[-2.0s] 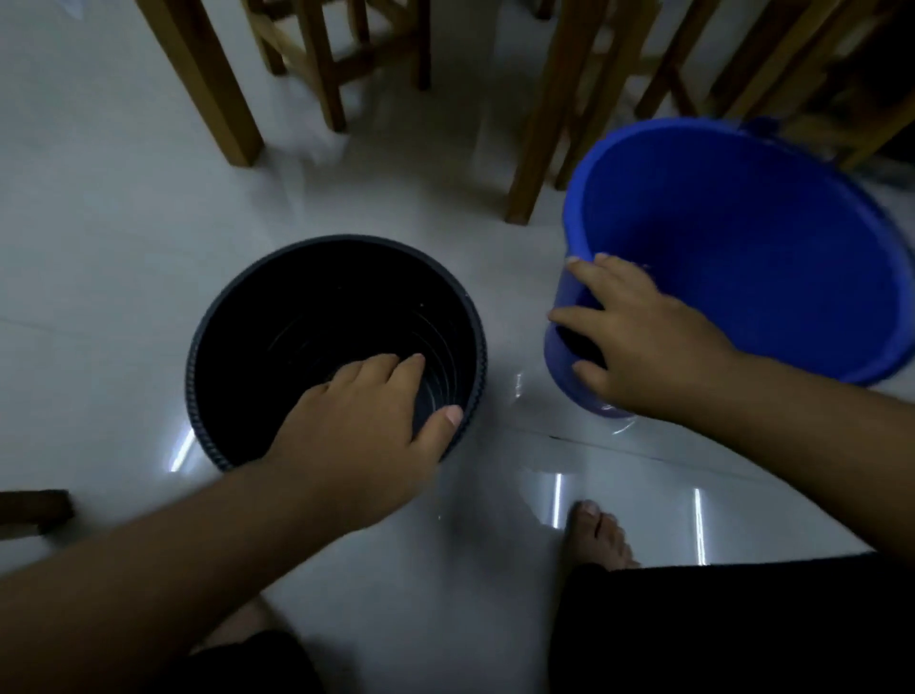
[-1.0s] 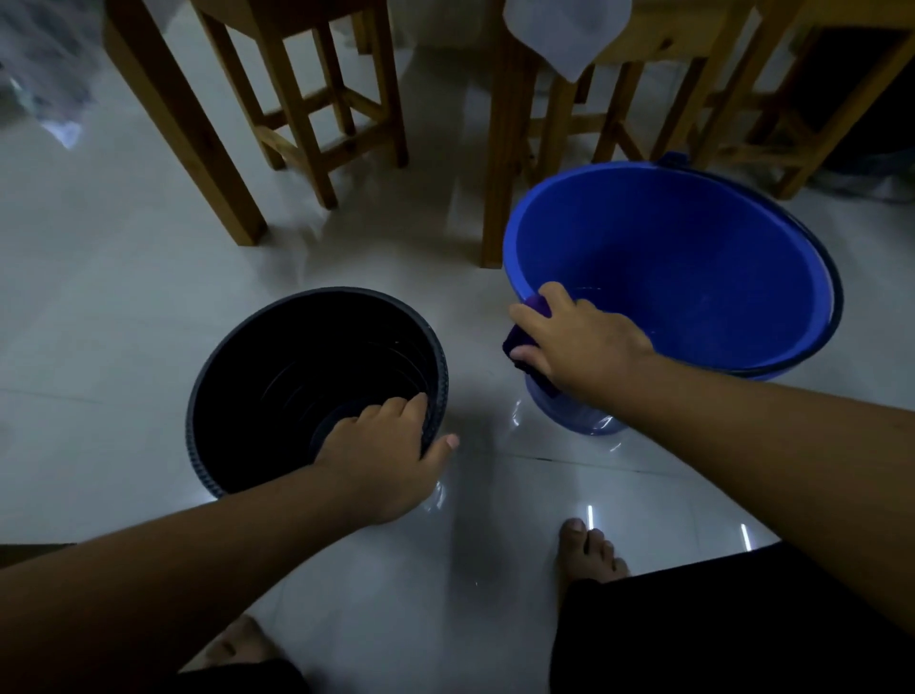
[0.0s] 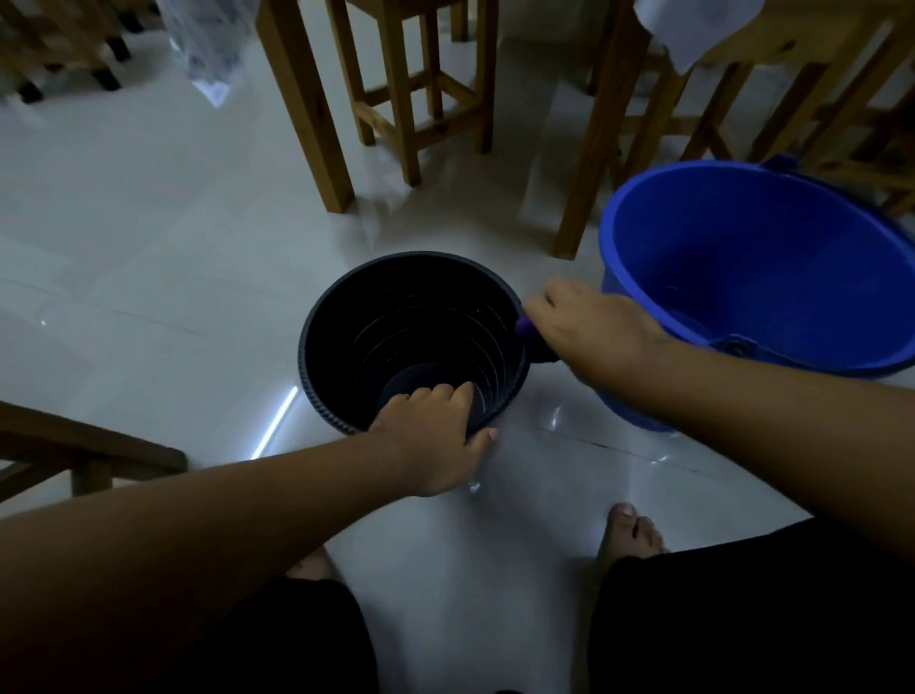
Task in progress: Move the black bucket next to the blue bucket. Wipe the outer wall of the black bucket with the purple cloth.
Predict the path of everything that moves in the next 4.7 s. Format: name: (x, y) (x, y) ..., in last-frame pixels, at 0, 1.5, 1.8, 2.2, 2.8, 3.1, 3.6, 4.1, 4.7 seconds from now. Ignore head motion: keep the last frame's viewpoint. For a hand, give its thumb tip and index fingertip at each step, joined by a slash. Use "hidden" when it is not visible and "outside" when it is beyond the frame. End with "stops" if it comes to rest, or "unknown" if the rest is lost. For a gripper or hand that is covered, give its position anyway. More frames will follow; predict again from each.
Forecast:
black plastic bucket: (415, 351) (427, 405) (428, 413) (418, 412) (427, 449) (411, 455) (422, 450) stops
purple cloth: (535, 338) (496, 315) (483, 336) (469, 361) (445, 367) (431, 415) (415, 426) (415, 404) (418, 485)
left hand: (497, 427)/(470, 376) (435, 338)/(451, 306) (426, 325)/(443, 283) (389, 310)/(396, 302) (401, 357)/(410, 313) (387, 362)/(392, 326) (391, 360)/(381, 336) (387, 359)/(384, 338) (375, 369)/(371, 354)
right hand: (563, 338)/(539, 312) (504, 328)/(487, 296) (495, 346)/(473, 313) (483, 378)/(456, 342) (477, 393)/(440, 360) (460, 469)/(424, 424) (396, 471)/(397, 411) (397, 440)/(402, 390) (408, 534)/(396, 479)

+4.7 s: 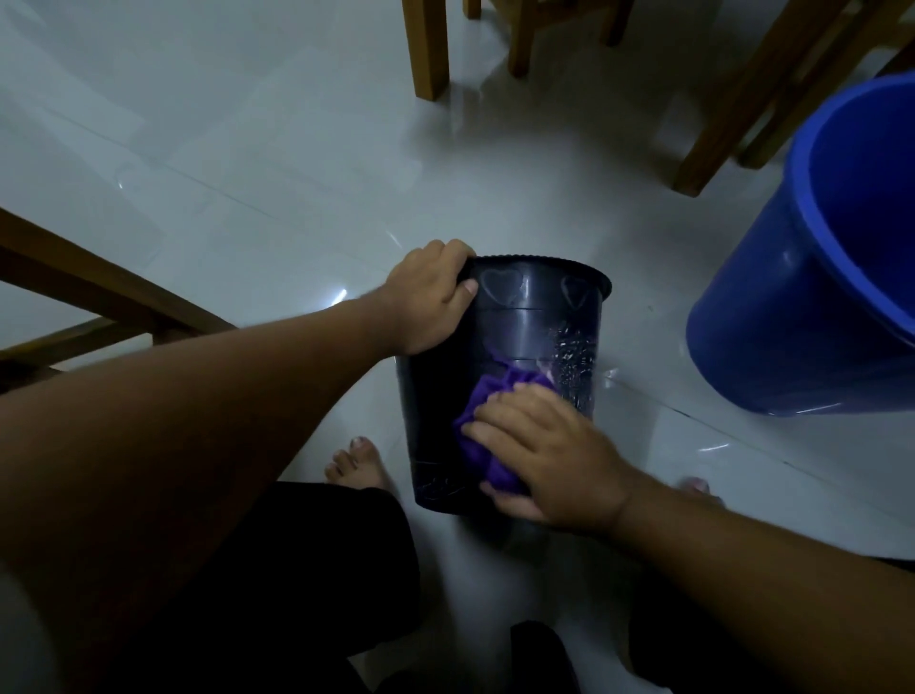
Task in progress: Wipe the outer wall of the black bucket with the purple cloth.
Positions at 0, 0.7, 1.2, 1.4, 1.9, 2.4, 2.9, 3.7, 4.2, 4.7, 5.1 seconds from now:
purple cloth: (500, 422) (505, 416) (500, 412) (500, 370) (499, 334) (504, 343) (487, 422) (505, 376) (513, 337) (504, 408) (501, 394)
left hand: (470, 286)/(463, 267) (509, 295)/(492, 256) (486, 292)/(470, 256) (479, 291)/(461, 255) (477, 291)/(461, 257) (476, 295)/(462, 260) (507, 289)/(479, 264) (483, 295)/(471, 268) (476, 292)/(462, 268) (507, 298)/(483, 258) (485, 293)/(462, 261)
right hand: (483, 470)/(477, 411) (486, 486)/(481, 405) (480, 461)/(477, 390) (479, 410)/(484, 344) (476, 376)/(487, 312) (486, 390)/(494, 324) (491, 490)/(457, 420) (496, 424)/(490, 352) (505, 383)/(512, 315) (495, 467)/(479, 393) (491, 445)/(485, 375)

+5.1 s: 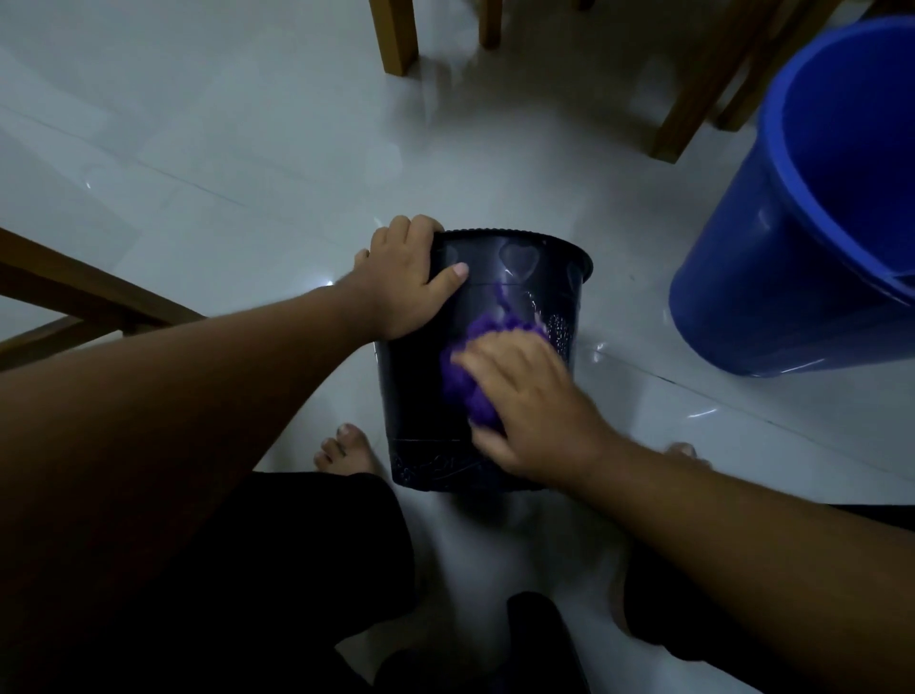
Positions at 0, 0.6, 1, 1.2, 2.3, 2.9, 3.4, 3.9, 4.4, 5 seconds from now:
purple cloth: (483, 369) (480, 377) (477, 364) (485, 386) (467, 363) (480, 336) (471, 348) (481, 342) (481, 369) (473, 370)
left hand: (461, 268)/(437, 237) (451, 266)/(425, 236) (440, 262)/(438, 225) (472, 260)/(469, 212) (446, 253)/(430, 232) (447, 259)/(433, 238) (438, 265)/(439, 238) (444, 250)/(425, 233) (454, 253)/(437, 229) (434, 258)/(413, 238)
right hand: (475, 421)/(466, 351) (483, 436)/(464, 366) (471, 416)/(463, 345) (471, 447)/(459, 370) (474, 409)/(451, 344) (469, 389)/(465, 311) (461, 409)/(446, 338) (475, 398)/(464, 328) (475, 422)/(461, 351) (475, 425)/(456, 358)

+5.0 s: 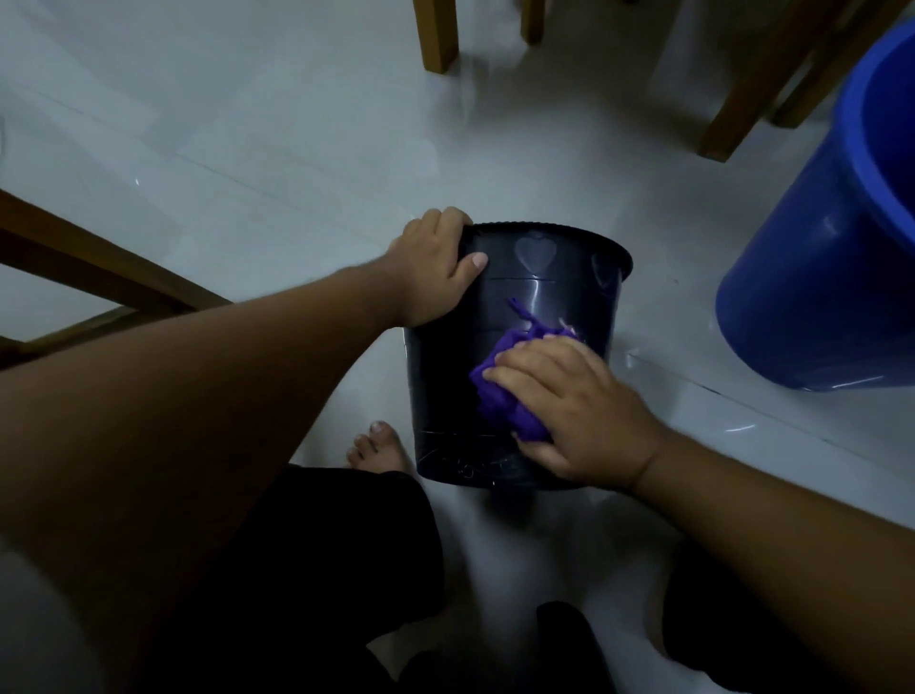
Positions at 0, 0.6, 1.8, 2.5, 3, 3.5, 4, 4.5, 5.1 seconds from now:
purple cloth: (516, 373) (522, 371) (518, 398) (551, 306) (527, 373) (537, 324) (538, 331) (527, 350) (514, 407)
left hand: (480, 258)/(457, 238) (517, 257)/(503, 225) (516, 264)/(499, 232) (524, 237)/(532, 212) (496, 249)/(484, 226) (513, 254)/(528, 204) (520, 249)/(508, 218) (477, 260)/(489, 221) (483, 255)/(474, 232)
right hand: (516, 430)/(499, 360) (521, 431)/(500, 358) (511, 458)/(490, 382) (540, 352)/(548, 282) (528, 428)/(506, 358) (524, 375)/(523, 304) (525, 384)/(524, 312) (516, 405)/(507, 332) (510, 475)/(484, 401)

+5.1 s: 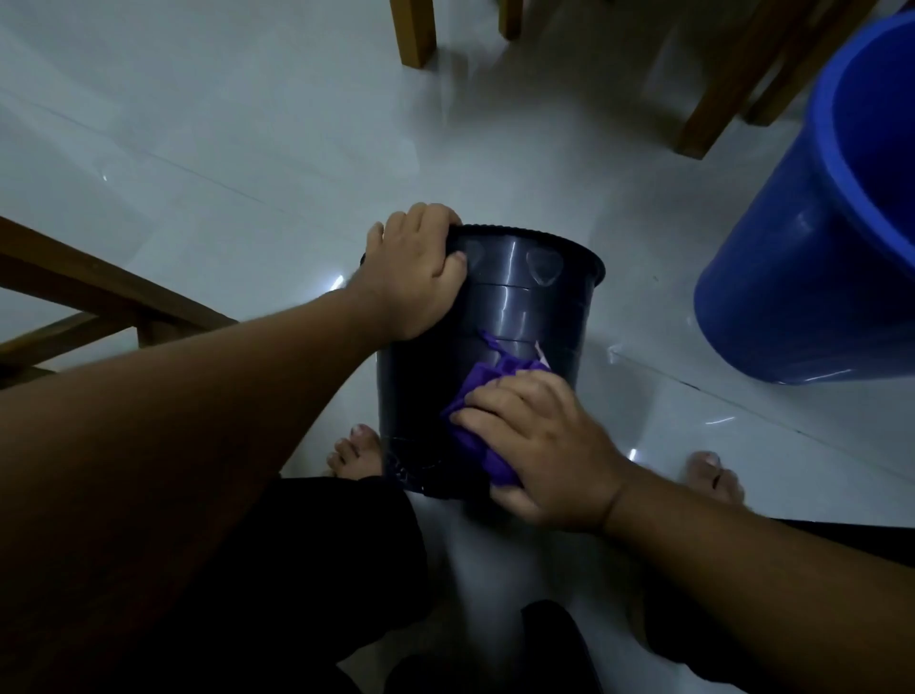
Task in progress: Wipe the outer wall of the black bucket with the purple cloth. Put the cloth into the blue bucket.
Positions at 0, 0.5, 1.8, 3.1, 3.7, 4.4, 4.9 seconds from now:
black plastic bucket: (482, 361) (484, 362) (485, 354) (488, 354) (490, 354) (527, 284) (532, 241)
purple cloth: (493, 409) (493, 384) (511, 327) (525, 316) (531, 309) (670, 245) (727, 266)
left hand: (460, 255)/(450, 232) (470, 254)/(449, 235) (481, 245)/(457, 222) (491, 246)/(466, 222) (497, 243)/(473, 219) (568, 205)/(578, 188) (532, 341)/(565, 304)
right hand: (491, 478)/(463, 404) (494, 447)/(472, 376) (497, 371)/(496, 294) (512, 347)/(505, 287) (510, 316)/(506, 283) (679, 176)/(648, 168) (757, 176)/(711, 189)

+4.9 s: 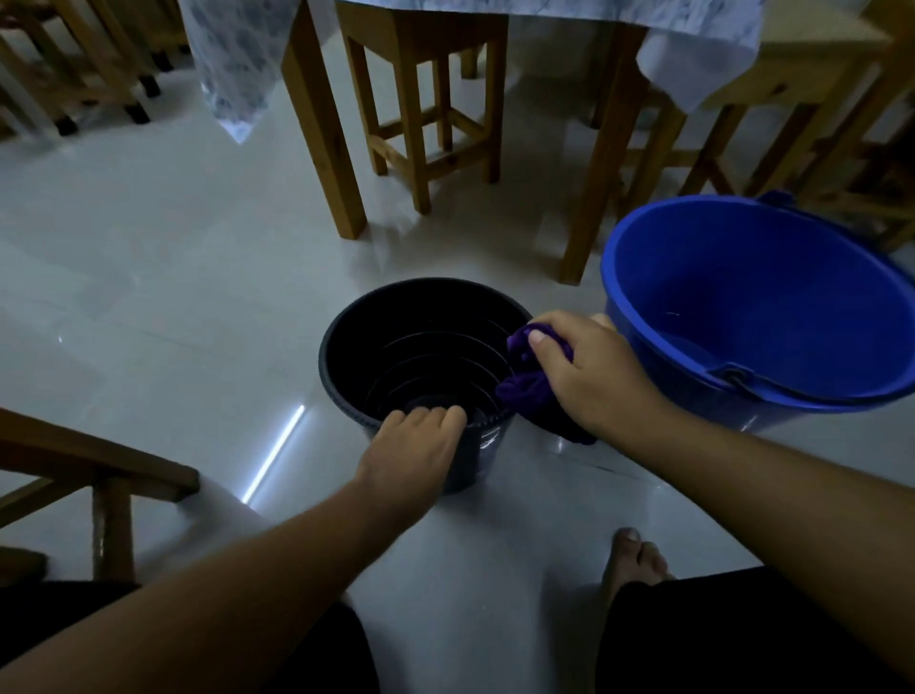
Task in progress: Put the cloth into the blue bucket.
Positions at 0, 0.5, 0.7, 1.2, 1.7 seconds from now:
purple cloth: (538, 382) (528, 365) (545, 352) (659, 279) (625, 331)
left hand: (436, 450)/(457, 417) (495, 464)/(464, 450) (487, 449)/(472, 409) (560, 347)/(543, 305) (599, 359)/(578, 308)
right hand: (538, 327)/(516, 336) (535, 317)/(513, 306) (561, 290)/(542, 279) (736, 226)/(721, 219) (628, 319)/(647, 319)

